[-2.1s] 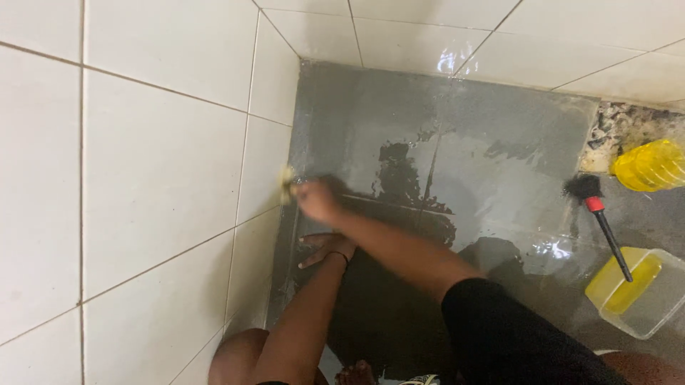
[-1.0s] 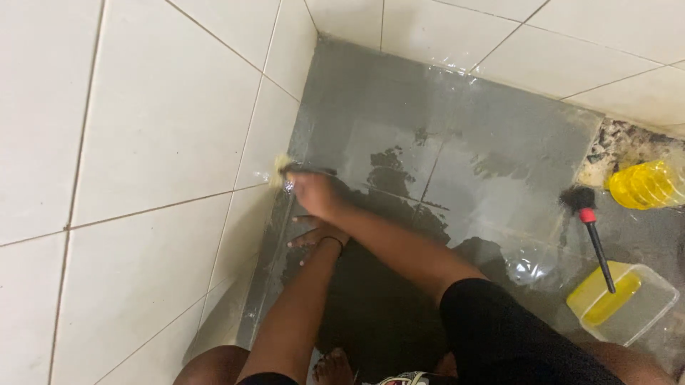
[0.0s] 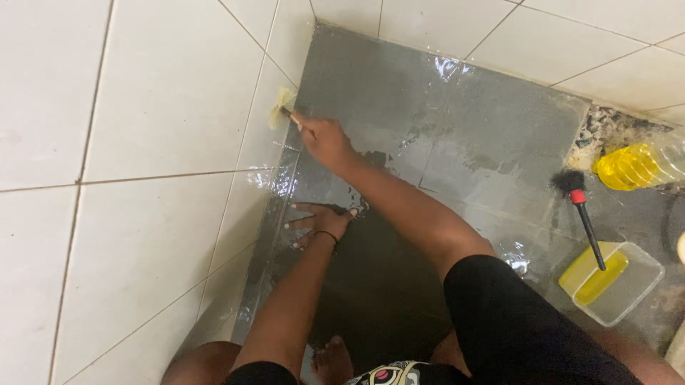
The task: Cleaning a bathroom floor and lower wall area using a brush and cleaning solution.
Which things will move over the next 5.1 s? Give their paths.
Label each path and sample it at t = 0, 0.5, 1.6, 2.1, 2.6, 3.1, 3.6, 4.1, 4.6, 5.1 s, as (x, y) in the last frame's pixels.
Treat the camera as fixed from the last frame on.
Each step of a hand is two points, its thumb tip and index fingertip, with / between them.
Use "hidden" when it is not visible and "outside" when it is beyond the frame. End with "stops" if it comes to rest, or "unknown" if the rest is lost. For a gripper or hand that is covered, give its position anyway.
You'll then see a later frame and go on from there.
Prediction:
small scrub brush with pale bristles: (286, 111) (257, 197) (256, 72) (235, 169) (249, 135) (283, 92) (254, 191) (296, 77) (278, 180) (515, 108)
left hand: (355, 210)/(288, 208) (357, 225)/(341, 207) (356, 287)/(336, 227) (358, 288)/(337, 230) (356, 290)/(338, 234) (357, 292)/(336, 233) (359, 293)/(350, 243) (356, 286)/(337, 227) (363, 289)/(343, 234) (363, 286)/(341, 226)
right hand: (303, 132)/(295, 123) (278, 205)/(269, 201) (278, 101)/(265, 80) (257, 182)/(254, 178) (270, 161)/(263, 148) (293, 113)/(291, 109) (271, 199)/(268, 199) (303, 91)/(300, 88) (288, 185)/(283, 181) (511, 110)/(520, 118)

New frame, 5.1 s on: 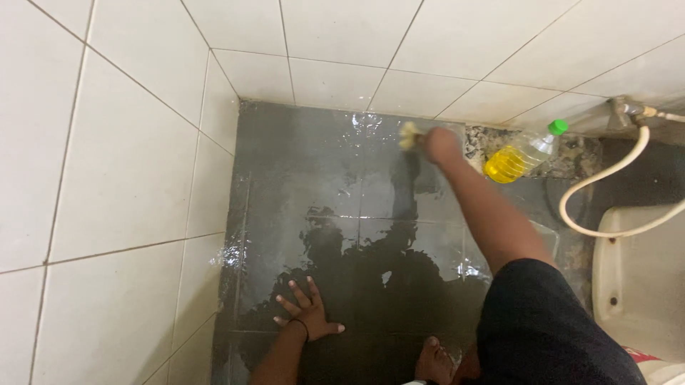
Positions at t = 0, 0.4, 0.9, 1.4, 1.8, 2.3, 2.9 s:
small scrub brush with pale bristles: (414, 137) (329, 172) (419, 202) (476, 218) (517, 246) (529, 248) (441, 231)
left hand: (346, 327)/(309, 278) (346, 324)/(311, 276) (353, 315)/(307, 274) (377, 269)/(311, 248) (371, 267)/(305, 247) (372, 268)/(311, 245) (324, 264)/(306, 240)
right hand: (412, 139)/(422, 143) (338, 180)/(337, 178) (418, 203)/(427, 208) (491, 238)/(492, 241) (523, 254)/(537, 250) (532, 250)/(559, 242) (435, 239)/(435, 244)

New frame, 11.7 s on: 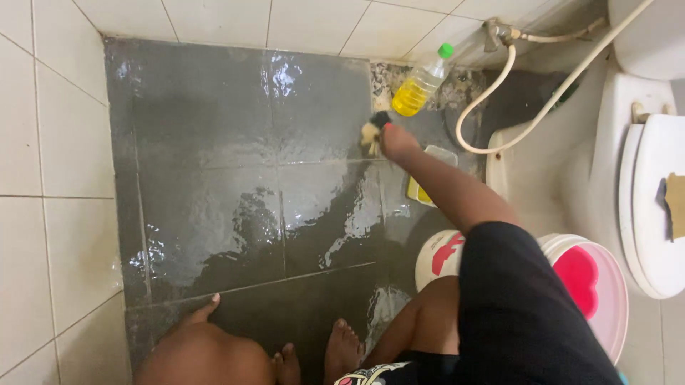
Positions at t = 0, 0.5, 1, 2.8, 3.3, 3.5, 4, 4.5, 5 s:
small scrub brush with pale bristles: (374, 137) (384, 250) (359, 85) (425, 145) (440, 167) (427, 170) (417, 176) (419, 182) (411, 176)
black brush with red collar: (394, 133) (377, 138) stops
right hand: (375, 143)/(383, 145) (387, 238)/(390, 232) (364, 93)/(362, 90) (444, 164)/(441, 164) (459, 183)/(450, 173) (428, 177)/(430, 178) (419, 185)/(424, 183) (421, 191)/(428, 193) (409, 180)/(422, 185)

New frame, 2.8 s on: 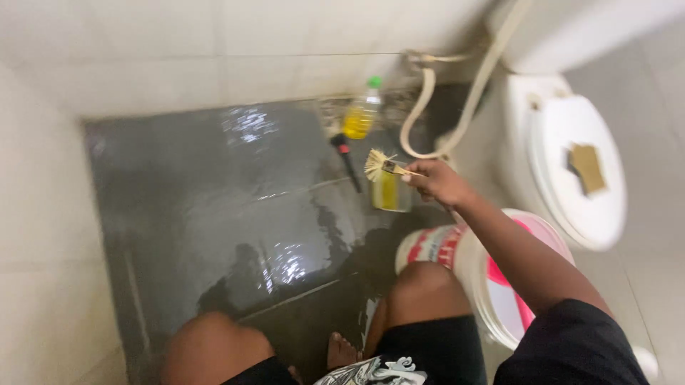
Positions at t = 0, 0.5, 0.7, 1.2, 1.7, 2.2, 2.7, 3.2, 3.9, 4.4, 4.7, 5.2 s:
small scrub brush with pale bristles: (387, 167) (411, 184) (403, 190) (396, 197) (399, 202) (391, 198) (395, 195) (351, 135) (278, 74) (287, 72) (340, 83) (287, 90)
right hand: (406, 180)/(404, 180) (430, 195)/(421, 188) (405, 196)/(408, 196) (400, 205)/(404, 202) (402, 209)/(410, 210) (389, 201)/(402, 204) (397, 195)/(415, 188) (360, 153)/(364, 146) (278, 100)/(284, 82) (284, 92)/(288, 83) (334, 91)/(342, 84) (283, 106)/(287, 98)

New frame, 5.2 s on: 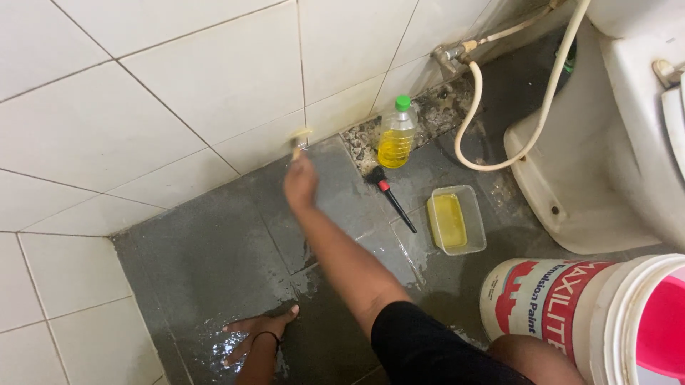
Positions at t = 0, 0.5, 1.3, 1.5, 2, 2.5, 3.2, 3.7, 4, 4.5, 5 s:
small scrub brush with pale bristles: (298, 143) (316, 142) (255, 175) (289, 161) (231, 183) (235, 178) (218, 182) (285, 157) (264, 154) (205, 178) (296, 132)
left hand: (299, 307)/(231, 323) (291, 311)/(223, 332) (291, 307)/(221, 336) (288, 306)/(221, 336) (292, 307)/(221, 330) (293, 313)/(224, 330) (291, 313)/(218, 334) (288, 311)/(211, 338) (292, 313)/(217, 336) (286, 306)/(214, 327) (288, 306)/(216, 324)
right hand: (299, 161)/(300, 150) (313, 153)/(313, 152) (254, 183)/(253, 182) (296, 161)/(287, 168) (235, 188)/(233, 191) (225, 196)/(231, 183) (230, 202)/(229, 186) (286, 180)/(282, 175) (269, 177)/(271, 160) (224, 200)/(221, 176) (294, 158)/(296, 139)

